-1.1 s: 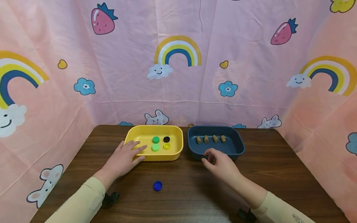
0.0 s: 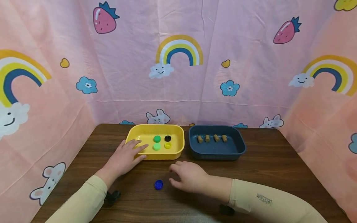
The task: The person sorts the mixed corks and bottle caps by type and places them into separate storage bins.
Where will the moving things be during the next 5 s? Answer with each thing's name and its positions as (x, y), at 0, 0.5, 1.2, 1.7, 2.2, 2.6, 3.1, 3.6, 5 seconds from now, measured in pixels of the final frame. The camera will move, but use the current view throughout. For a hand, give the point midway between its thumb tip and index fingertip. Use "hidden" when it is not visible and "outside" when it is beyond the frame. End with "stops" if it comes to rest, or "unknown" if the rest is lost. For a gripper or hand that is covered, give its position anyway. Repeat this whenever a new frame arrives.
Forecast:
blue bottle cap: (158, 185) (158, 185) (158, 186) (158, 176) (160, 151) (155, 140) (149, 138) (146, 141) (148, 142)
right hand: (164, 176) (153, 183) (152, 186) (151, 176) (153, 153) (148, 141) (142, 140) (141, 142) unknown

